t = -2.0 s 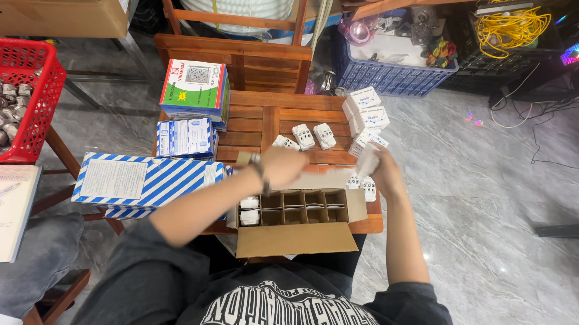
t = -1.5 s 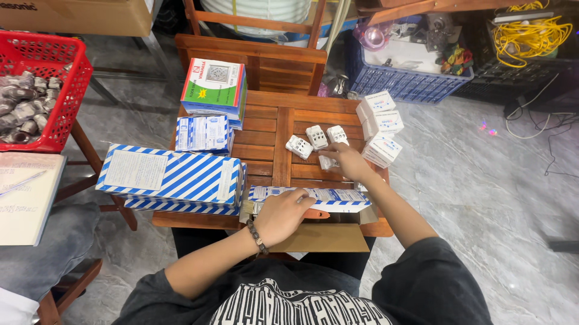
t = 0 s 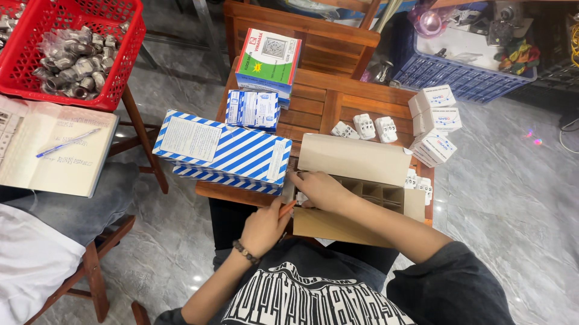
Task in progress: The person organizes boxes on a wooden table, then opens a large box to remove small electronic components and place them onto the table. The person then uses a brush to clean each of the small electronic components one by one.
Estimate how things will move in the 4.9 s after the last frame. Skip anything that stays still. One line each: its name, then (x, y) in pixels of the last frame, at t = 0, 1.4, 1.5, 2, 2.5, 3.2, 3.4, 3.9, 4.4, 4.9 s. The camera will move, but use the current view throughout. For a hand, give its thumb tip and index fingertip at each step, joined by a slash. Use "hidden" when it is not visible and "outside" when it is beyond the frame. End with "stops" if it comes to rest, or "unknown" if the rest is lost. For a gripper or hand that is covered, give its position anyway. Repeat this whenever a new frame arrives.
orange-handled brush: (287, 209) (291, 200) (292, 200) (292, 200) (290, 200) (287, 202) (291, 204) (316, 193) (310, 195) (298, 199)
white socket module: (302, 199) (308, 201) (308, 201) (303, 200) (303, 199) (315, 198) (316, 195) (319, 198) (314, 201) (309, 202)
left hand: (291, 213)/(283, 200) (296, 202)/(287, 216) (295, 203)/(286, 216) (295, 203)/(286, 215) (295, 202)/(288, 215) (299, 200)/(288, 215) (300, 208)/(290, 207) (320, 209)/(320, 164) (318, 213)/(319, 179) (317, 212)/(311, 179)
right hand: (307, 207)/(296, 181) (310, 208)/(304, 190) (310, 209)/(304, 191) (306, 205)/(298, 181) (307, 206)/(289, 171) (319, 207)/(302, 164) (318, 204)/(305, 163) (318, 206)/(316, 161) (326, 208)/(332, 182) (326, 207)/(329, 184)

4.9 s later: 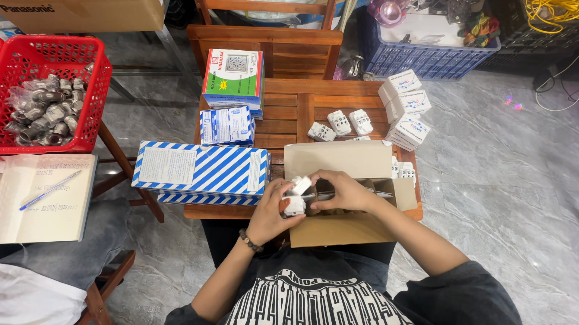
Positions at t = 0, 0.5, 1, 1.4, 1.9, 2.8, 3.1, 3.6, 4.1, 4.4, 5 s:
open cardboard box with dividers: (342, 196) (342, 196) (342, 196) (342, 196) (342, 191) (322, 91) (326, 68) (326, 69) (323, 63) (318, 70) (324, 69)
orange-handled brush: (284, 205) (287, 205) (270, 144) hidden hidden (260, 31) (272, 33) (323, 63) (316, 91) (310, 116) (290, 200)
white socket module: (295, 206) (294, 202) (286, 138) hidden hidden (299, 146) stops
white socket module: (301, 185) (298, 182) (356, 132) (404, 135) (417, 132) (426, 218) (412, 243) (391, 225) (356, 186) (347, 188) (345, 186)
left hand: (305, 214)/(293, 183) (301, 212)/(294, 188) (297, 150)/(288, 119) (295, 129)/(294, 127) (327, 164)/(320, 148) (310, 53)/(311, 36) (306, 31)/(305, 38) (331, 84)/(336, 39) (322, 76)/(330, 76) (324, 83)/(328, 85) (298, 196)/(313, 200)
right hand: (311, 208)/(311, 185) (307, 189)/(305, 179) (359, 141)/(370, 123) (404, 138)/(426, 113) (412, 140)/(426, 127) (427, 222)/(430, 217) (412, 248)/(414, 244) (389, 230)/(395, 222) (344, 198)/(351, 191) (337, 201)/(342, 192) (331, 193)/(350, 177)

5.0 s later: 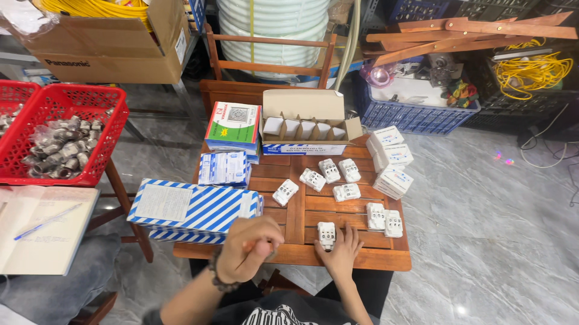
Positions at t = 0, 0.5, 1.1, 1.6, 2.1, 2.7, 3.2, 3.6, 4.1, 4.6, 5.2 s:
orange-handled brush: (258, 246) (280, 242) (277, 228) (310, 255) (304, 289) (300, 264) (286, 263) (287, 260) (280, 256) (283, 257) (285, 259)
white socket module: (327, 235) (345, 217) (341, 219) (328, 220) (323, 226) (325, 227) (327, 227) (329, 228) (330, 222) stops
left hand: (264, 242)/(282, 247) (297, 237)/(297, 241) (289, 221)/(291, 234) (336, 245)/(330, 260) (327, 291)/(331, 286) (319, 250)/(305, 267) (311, 249)/(295, 265) (305, 244)/(304, 260) (303, 235)/(293, 259) (305, 240)/(294, 253) (307, 248)/(294, 262)
right hand: (315, 241)/(336, 225) (334, 222)/(343, 203) (364, 216)/(350, 201) (343, 223)/(335, 207) (339, 224)/(331, 210) (345, 227)/(335, 209) (345, 223)/(332, 206) (346, 223)/(330, 208) (348, 220)/(329, 207) (345, 220)/(336, 207) (333, 222)/(347, 211)

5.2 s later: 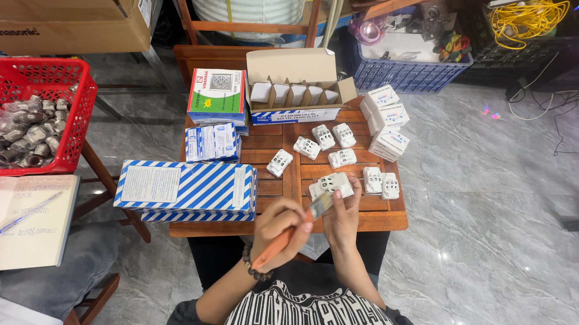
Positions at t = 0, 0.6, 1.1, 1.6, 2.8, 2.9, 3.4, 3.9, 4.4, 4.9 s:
orange-handled brush: (289, 231) (282, 223) (292, 241) (289, 242) (287, 236) (279, 238) (275, 235) (265, 214) (267, 221) (251, 207)
white socket module: (331, 188) (331, 213) (329, 213) (329, 213) (327, 208) (325, 206) (327, 196) (321, 189) (320, 190) (326, 196)
left hand: (312, 218)/(299, 233) (316, 220)/(307, 223) (323, 233)/(306, 253) (313, 232)/(308, 251) (310, 227)/(307, 243) (304, 224)/(306, 237) (285, 234)/(294, 242) (276, 203)/(284, 208) (285, 205)/(290, 209) (268, 206)/(272, 188)
right hand: (334, 189)/(348, 177) (361, 190)/(322, 193) (348, 186)/(322, 192) (347, 186)/(321, 193) (346, 180)/(323, 187) (345, 181)/(321, 187) (319, 190)/(322, 187) (329, 184)/(322, 171) (333, 184)/(321, 171) (333, 184)/(312, 176)

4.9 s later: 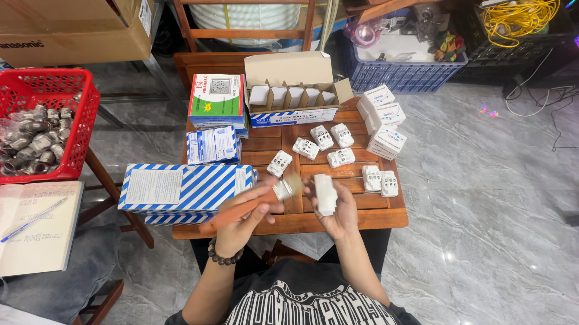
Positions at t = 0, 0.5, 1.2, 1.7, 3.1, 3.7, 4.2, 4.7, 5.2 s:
orange-handled brush: (252, 205) (294, 208) (277, 204) (282, 213) (273, 190) (257, 184) (303, 240) (293, 216) (304, 227)
white socket module: (325, 194) (323, 203) (322, 209) (323, 209) (324, 216) (328, 215) (328, 201) stops
left hand: (268, 204)/(272, 186) (308, 213)/(312, 215) (295, 194)/(298, 200) (303, 203)/(302, 215) (291, 182)/(291, 191) (273, 170)/(273, 172) (341, 222)/(328, 228) (310, 196)/(302, 206) (331, 226)/(319, 235)
right hand: (332, 183)/(311, 176) (331, 184)/(309, 180) (328, 187)/(307, 190) (330, 186)/(307, 185) (327, 223)/(320, 196) (346, 210)/(320, 193) (343, 189)/(321, 181) stops

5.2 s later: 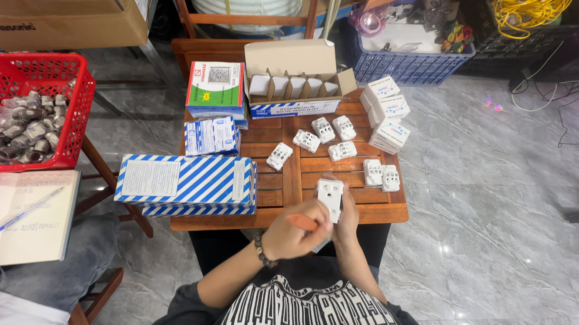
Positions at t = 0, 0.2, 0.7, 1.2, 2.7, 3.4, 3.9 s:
orange-handled brush: (304, 222) (297, 223) (288, 229) (291, 236) (298, 241) (293, 239) (294, 245)
white socket module: (329, 199) (330, 201) (335, 198) (345, 190) (337, 193) (338, 203) (334, 206)
left hand: (331, 221)/(319, 229) (323, 211)/(313, 216) (311, 215)/(302, 221) (315, 223)/(309, 228) (322, 222)/(311, 233) (320, 222)/(308, 230) (324, 238)/(312, 241)
right hand: (345, 183)/(323, 172) (347, 183)/(323, 174) (353, 182)/(329, 171) (363, 182)/(342, 170) (344, 179)/(322, 183) (340, 184)/(319, 192) (336, 183)/(315, 189)

